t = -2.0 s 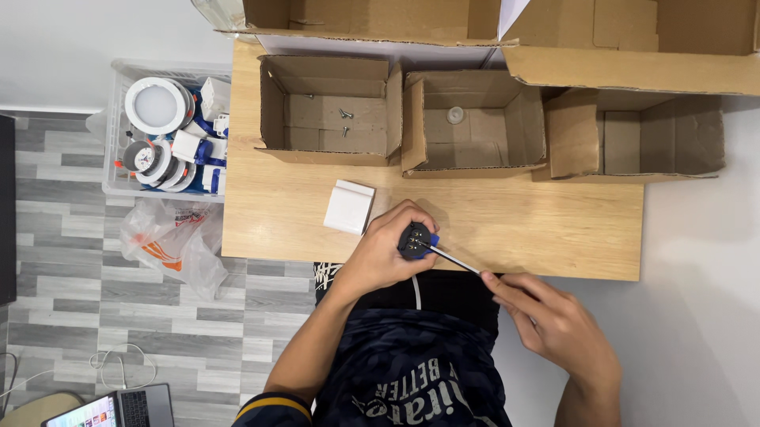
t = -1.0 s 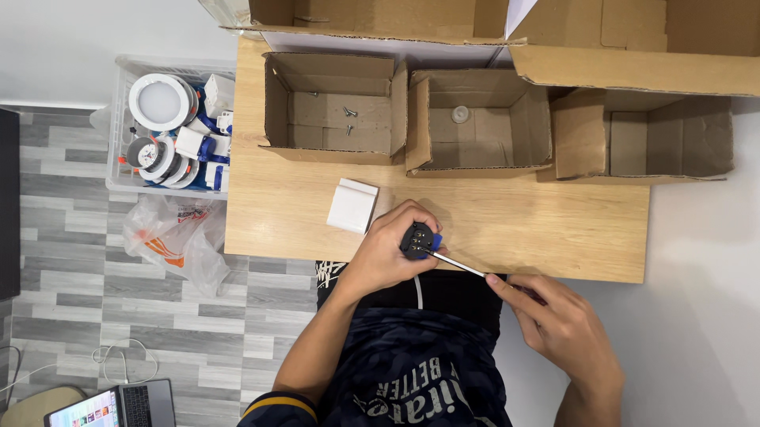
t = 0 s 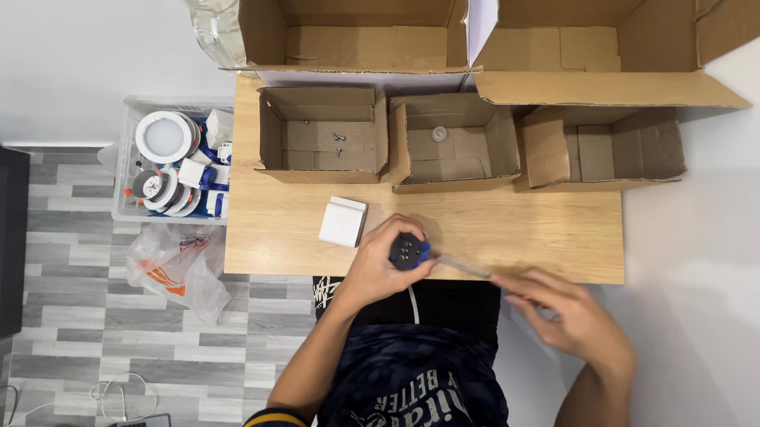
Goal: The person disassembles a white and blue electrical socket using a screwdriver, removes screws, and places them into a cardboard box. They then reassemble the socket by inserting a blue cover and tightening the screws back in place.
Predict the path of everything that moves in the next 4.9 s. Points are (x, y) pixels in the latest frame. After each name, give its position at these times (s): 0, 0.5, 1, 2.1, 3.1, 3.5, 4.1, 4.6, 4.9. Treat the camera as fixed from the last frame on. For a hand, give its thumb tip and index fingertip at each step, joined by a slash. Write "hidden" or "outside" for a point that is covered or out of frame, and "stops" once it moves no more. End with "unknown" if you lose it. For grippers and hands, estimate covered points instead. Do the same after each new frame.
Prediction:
blue and black socket insert with flip lid: (408, 250) (426, 234) (430, 220) (432, 231) stops
orange-handled screwdriver: (489, 276) (502, 238) (513, 234) (538, 249) stops
left hand: (436, 261)/(422, 241) (446, 258)/(438, 210) (422, 222)/(435, 197) (394, 208)/(441, 199) (401, 210)/(451, 203) (403, 210)/(450, 205) (406, 211)/(451, 204) stops
right hand: (509, 305)/(489, 277) (507, 253)/(501, 241) (495, 240)/(486, 235) (428, 253)/(434, 213) (458, 194)/(455, 225) (453, 189)/(459, 230) (456, 190)/(462, 230) (454, 193)/(454, 227) (446, 203)/(440, 220)

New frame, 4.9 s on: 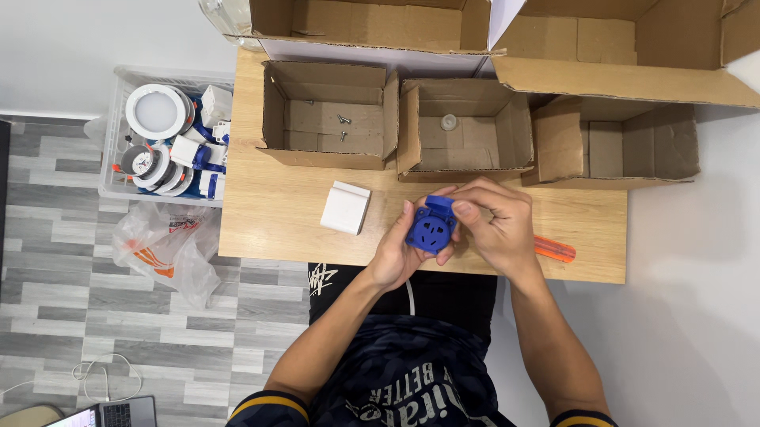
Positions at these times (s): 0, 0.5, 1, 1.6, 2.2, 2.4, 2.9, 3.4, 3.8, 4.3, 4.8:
blue and black socket insert with flip lid: (432, 227) (433, 225) (433, 227) (432, 228) (432, 228) (432, 227) (431, 228) (433, 228) (435, 227) (428, 208) (435, 57)
left hand: (407, 201)/(455, 191) (407, 198)/(453, 183) (407, 198)/(450, 185) (406, 199)/(451, 186) (406, 200)/(452, 184) (406, 200)/(452, 184) (407, 202)/(450, 184) (419, 231)/(438, 198) (437, 260)/(437, 197) (403, 195)/(451, 170) (466, 95)/(448, 6)
right hand: (454, 195)/(445, 212) (430, 242)/(442, 202) (423, 253)/(438, 203) (420, 250)/(435, 201) (422, 250)/(437, 202) (421, 248)/(436, 201) (422, 249)/(433, 204) (430, 246)/(439, 208) (451, 238)/(459, 241) (451, 236)/(470, 230) (425, 235)/(433, 222)

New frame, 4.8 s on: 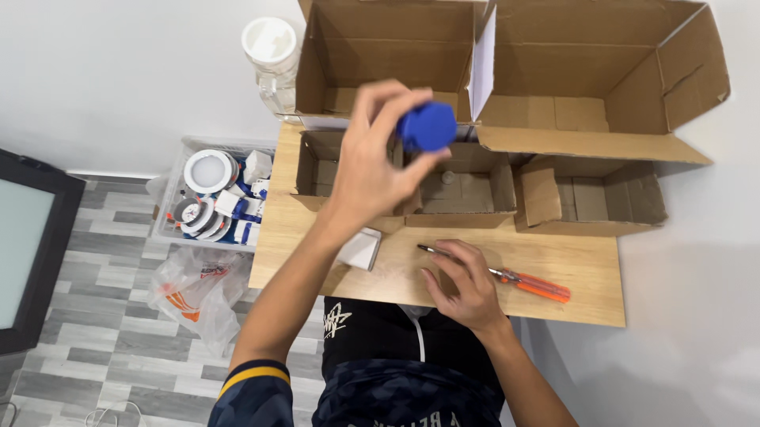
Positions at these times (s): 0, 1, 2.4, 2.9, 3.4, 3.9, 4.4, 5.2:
blue and black socket insert with flip lid: (427, 126) (410, 103) stops
white plastic socket housing: (361, 249) (365, 246) (430, 253) (431, 253) (433, 253) (420, 250) (425, 255) (424, 257)
left hand: (446, 150)/(426, 94) (379, 261)/(366, 233) (423, 288)/(411, 222) (420, 276)/(416, 226) (410, 275)/(411, 218) (416, 274)/(407, 223) (420, 271)/(418, 238) (411, 276)/(411, 232)
right hand: (425, 268)/(430, 255) (417, 271)/(421, 257) (436, 281)/(457, 227) (431, 280)/(453, 228) (426, 270)/(453, 232) (414, 279)/(445, 231) (420, 284)/(447, 235) (425, 288)/(445, 245)

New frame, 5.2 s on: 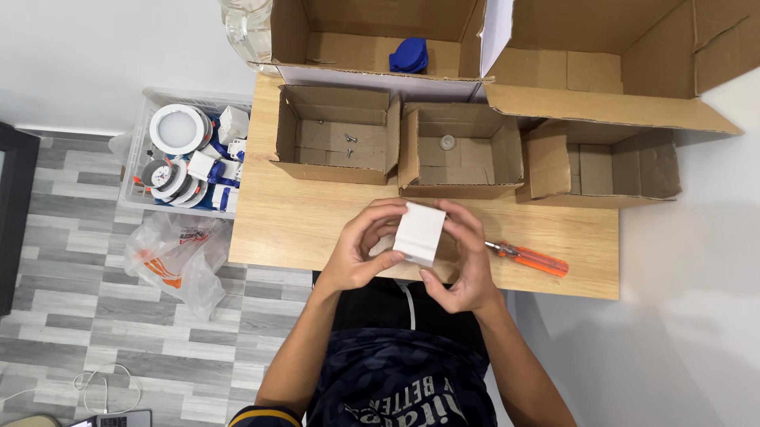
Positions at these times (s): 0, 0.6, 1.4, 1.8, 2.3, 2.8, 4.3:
white plastic socket housing: (419, 234) (412, 233) (403, 238) (404, 240) (468, 229) outside hidden
left hand: (406, 256)/(406, 207) (414, 265)/(403, 214) (405, 266)/(404, 201) (401, 267)/(402, 202) (398, 265)/(409, 208) (411, 256)/(417, 223) (158, 167)/(165, 169)
right hand: (420, 268)/(444, 223) (415, 265)/(435, 215) (412, 261)/(420, 240) (405, 263)/(430, 232) (443, 256)/(482, 212) (564, 40)/outside (404, 257)/(400, 251)

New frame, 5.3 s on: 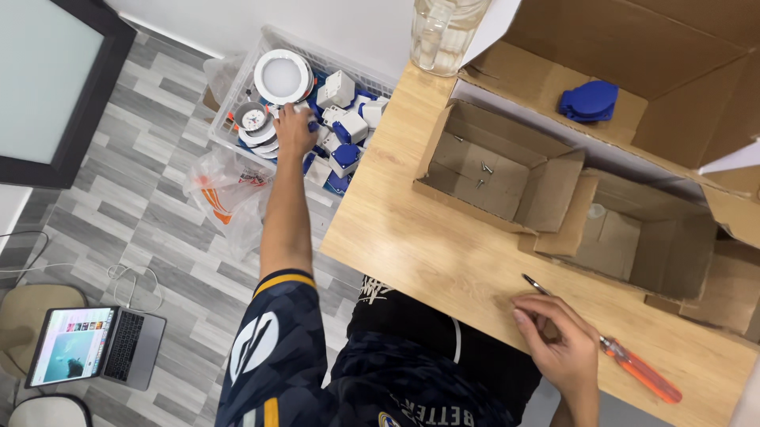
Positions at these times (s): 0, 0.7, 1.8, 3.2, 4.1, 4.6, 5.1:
white socket box with blue cover: (304, 116) (435, 266) (524, 335) stops
small white threaded cap: hidden (463, 269) hidden hidden hidden hidden (543, 325)
left hand: (316, 131)/(310, 113) (390, 281)/(428, 222) (520, 367)/(541, 309) (514, 360)/(538, 308) stops
right hand: (517, 312)/(517, 308) (531, 333)/(532, 328) (530, 323)/(532, 323) (537, 333)/(534, 329) (541, 344)/(534, 335) (538, 333)/(536, 325) (536, 336)/(539, 324)

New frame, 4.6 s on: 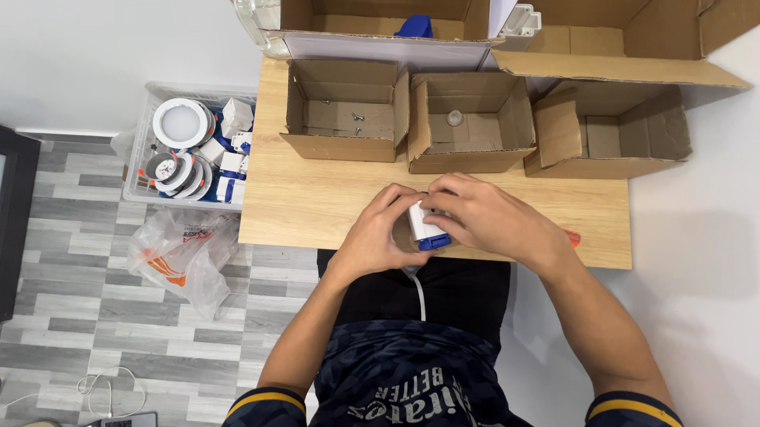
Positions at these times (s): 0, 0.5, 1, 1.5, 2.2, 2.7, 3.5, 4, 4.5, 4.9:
small white threaded cap: hidden (431, 208) hidden hidden hidden (447, 209) (472, 187) (492, 178) (495, 123) (439, 131)
right hand: (433, 219)/(430, 213) (429, 219)/(429, 209) (437, 219)/(418, 226) (427, 217)/(431, 213) (433, 218)/(433, 215) (453, 218)/(441, 205) (459, 201)/(475, 187) (480, 189)/(508, 168) (499, 136)/(508, 104) (560, 180)/(567, 169)

